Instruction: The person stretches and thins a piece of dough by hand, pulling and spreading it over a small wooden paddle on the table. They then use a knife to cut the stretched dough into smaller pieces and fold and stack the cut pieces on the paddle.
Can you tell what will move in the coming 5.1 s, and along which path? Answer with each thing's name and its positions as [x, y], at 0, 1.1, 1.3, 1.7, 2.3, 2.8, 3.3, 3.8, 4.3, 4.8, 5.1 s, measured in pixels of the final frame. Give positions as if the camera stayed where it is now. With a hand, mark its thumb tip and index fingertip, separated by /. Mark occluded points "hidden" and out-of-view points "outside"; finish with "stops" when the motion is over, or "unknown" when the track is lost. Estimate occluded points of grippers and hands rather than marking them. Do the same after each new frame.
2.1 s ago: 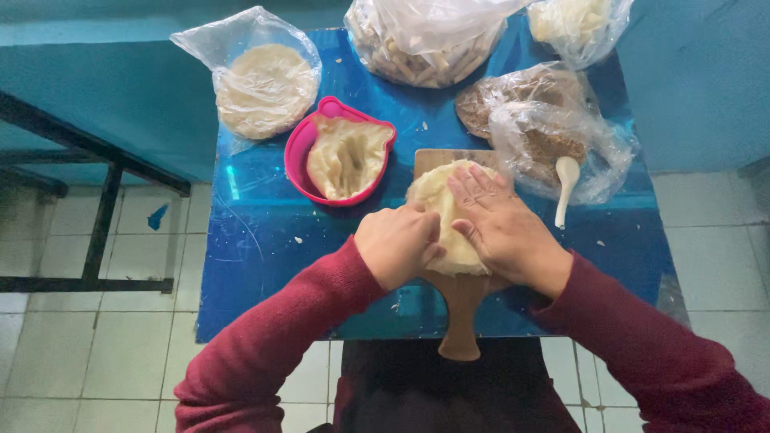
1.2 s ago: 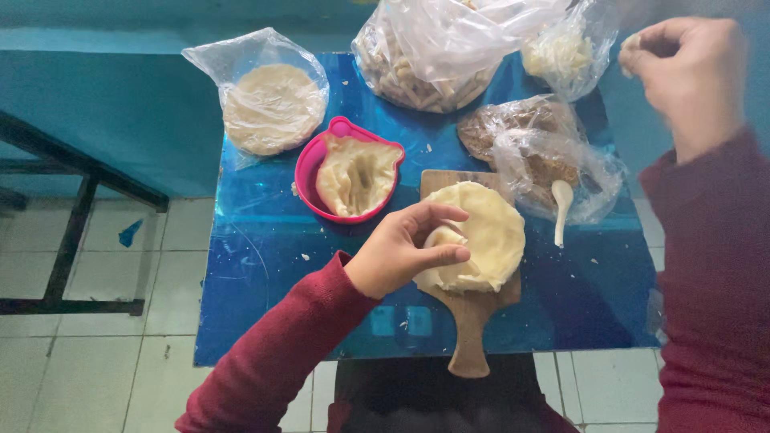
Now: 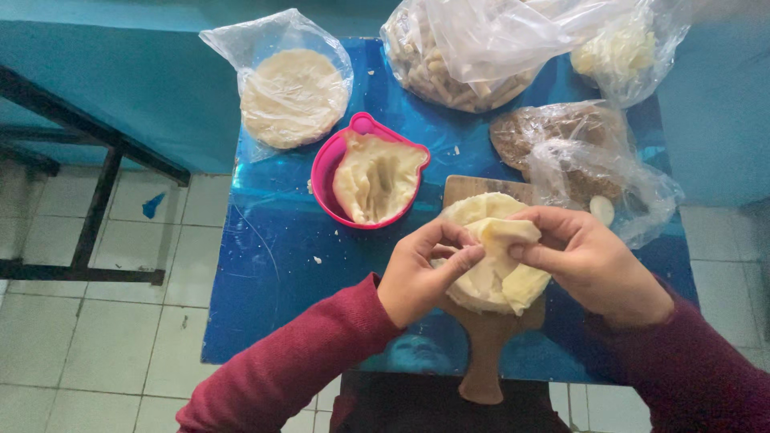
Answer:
thin pale dough sheet: [496, 250] [477, 249] [479, 256] [474, 250] [468, 255] [473, 261] [467, 256] [479, 274] [475, 259] [466, 244] [467, 238]
left hand: [476, 254]/[470, 245] [455, 242]/[458, 238] [474, 265]/[464, 246] [459, 252]/[458, 214] [465, 260]/[452, 217] [477, 276]/[472, 232] [471, 272]/[484, 255] [475, 291]/[493, 275] [478, 300]/[488, 262] [461, 255]/[478, 245] [442, 226]/[461, 217]
right hand: [516, 251]/[498, 234] [497, 254]/[495, 224] [503, 255]/[500, 237] [505, 257]/[498, 241] [490, 259]/[488, 242] [506, 233]/[502, 227] [489, 271]/[489, 255] [494, 245]/[489, 239] [506, 246]/[501, 240] [493, 283]/[482, 254] [517, 288]/[498, 272]

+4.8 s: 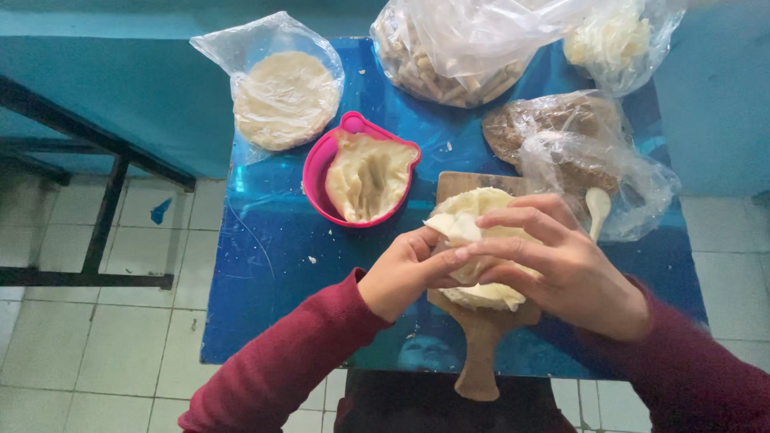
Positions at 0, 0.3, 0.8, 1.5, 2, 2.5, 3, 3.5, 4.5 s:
thin pale dough sheet: [463, 241] [464, 234] [466, 233] [476, 260] [464, 246] [457, 246] [461, 251] [462, 251] [470, 259]
left hand: [458, 252]/[476, 241] [439, 223]/[458, 213] [445, 241]/[452, 211] [460, 277]/[490, 233] [474, 273]/[478, 235] [472, 273]/[475, 242] [474, 277]/[473, 251] [460, 253]/[468, 243] [462, 277]/[463, 262]
right hand: [491, 279]/[478, 250] [514, 284]/[494, 268] [516, 237]/[509, 222] [513, 259]/[506, 231] [506, 265]/[488, 244] [491, 249]/[491, 229] [494, 238]/[498, 225] [486, 254]/[486, 237] [485, 266]/[486, 251]

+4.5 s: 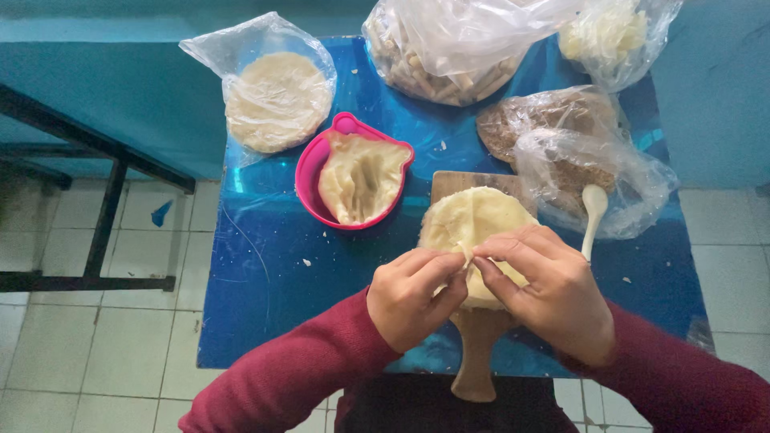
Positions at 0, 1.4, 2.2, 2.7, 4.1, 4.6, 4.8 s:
left hand: [459, 277]/[460, 262] [462, 269]/[458, 254] [467, 270]/[458, 263] [459, 261]/[461, 251] [455, 256]/[469, 236] [462, 281]/[475, 267] [460, 270]/[478, 257]
right hand: [482, 266]/[483, 251] [480, 256]/[481, 242] [477, 257]/[478, 245] [474, 268]/[480, 238] [480, 264]/[473, 212] [503, 252]/[495, 200] [493, 247]/[491, 209]

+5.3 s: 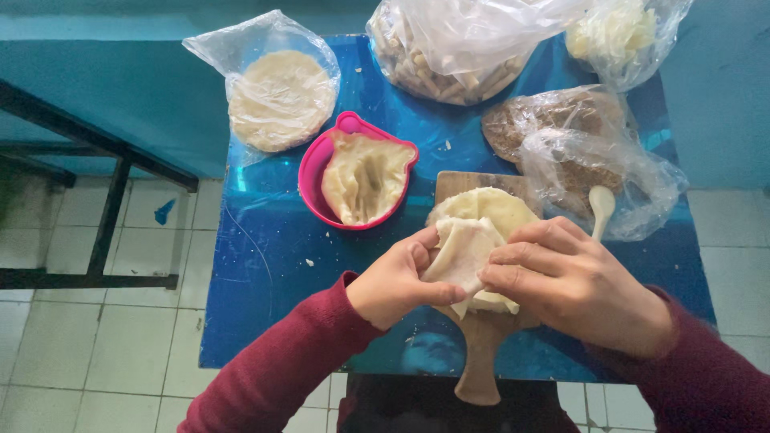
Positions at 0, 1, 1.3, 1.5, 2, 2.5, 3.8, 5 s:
thin pale dough sheet: [464, 255] [459, 252] [460, 255] [460, 256] [476, 269] [478, 262] [450, 247] [449, 238]
left hand: [464, 295]/[478, 233] [479, 296]/[469, 215] [472, 296]/[469, 226] [471, 298]/[472, 234] [477, 314]/[481, 255] [460, 278]/[471, 244] [446, 234]/[454, 217] [468, 262]/[444, 204]
right hand: [517, 304]/[486, 275] [495, 288]/[483, 264] [505, 286]/[480, 270] [497, 289]/[482, 272] [506, 240]/[512, 229] [546, 224]/[541, 212] outside [485, 262]/[495, 244]

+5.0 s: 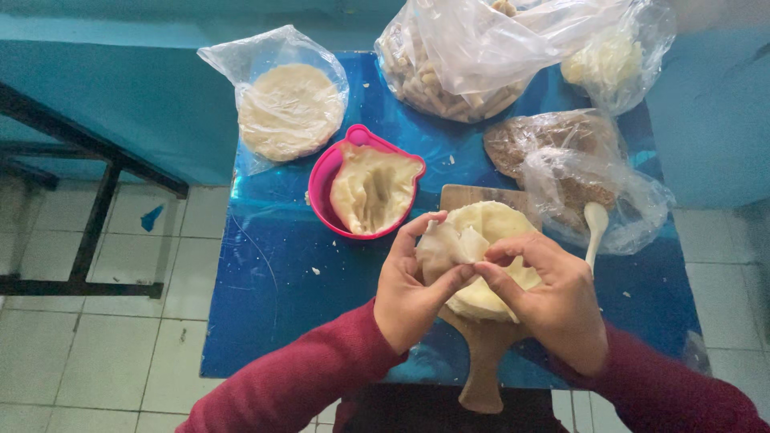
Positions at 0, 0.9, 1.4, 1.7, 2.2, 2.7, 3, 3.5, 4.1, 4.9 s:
thin pale dough sheet: [450, 249] [451, 257] [448, 253] [451, 259] [467, 276] [453, 272] [451, 275] [452, 280] [455, 280] [461, 283]
left hand: [468, 272]/[445, 215] [467, 276]/[443, 212] [461, 270]/[423, 205] [458, 269]/[428, 205] [467, 286]/[446, 209] [468, 292]/[432, 202] [467, 295]/[432, 202] [467, 299]/[432, 207] [471, 300]/[433, 202] [470, 308]/[444, 203]
right hand: [485, 272]/[494, 255] [486, 268]/[489, 250] [486, 280]/[489, 262] [486, 281]/[490, 236] [506, 272]/[508, 257] [493, 296]/[488, 275] [489, 299]/[485, 278] [484, 312]/[480, 283] [487, 294]/[489, 281] [489, 285]/[491, 271]

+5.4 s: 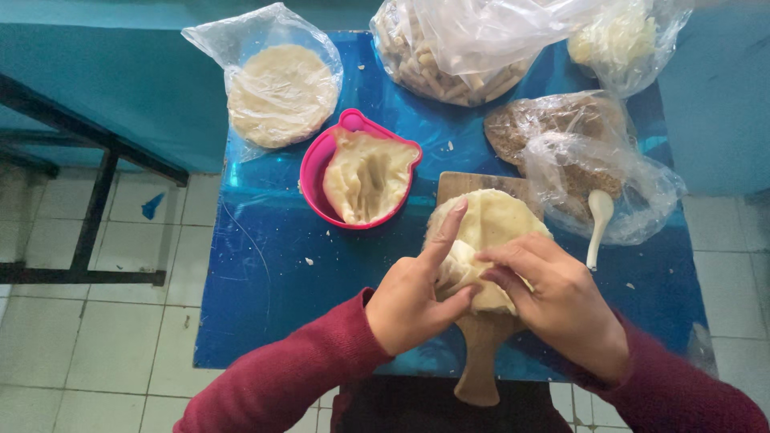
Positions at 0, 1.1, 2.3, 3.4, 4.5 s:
thin pale dough sheet: [461, 269] [464, 254] [445, 261] [479, 231] [486, 230]
left hand: [470, 295]/[452, 195] [467, 265]/[440, 187] [442, 249]/[396, 179] [446, 245]/[485, 205] [480, 271]/[488, 219]
right hand: [490, 277]/[485, 257] [512, 232]/[500, 227] [477, 272]/[471, 222] [515, 253]/[498, 228] [495, 282]/[490, 221]

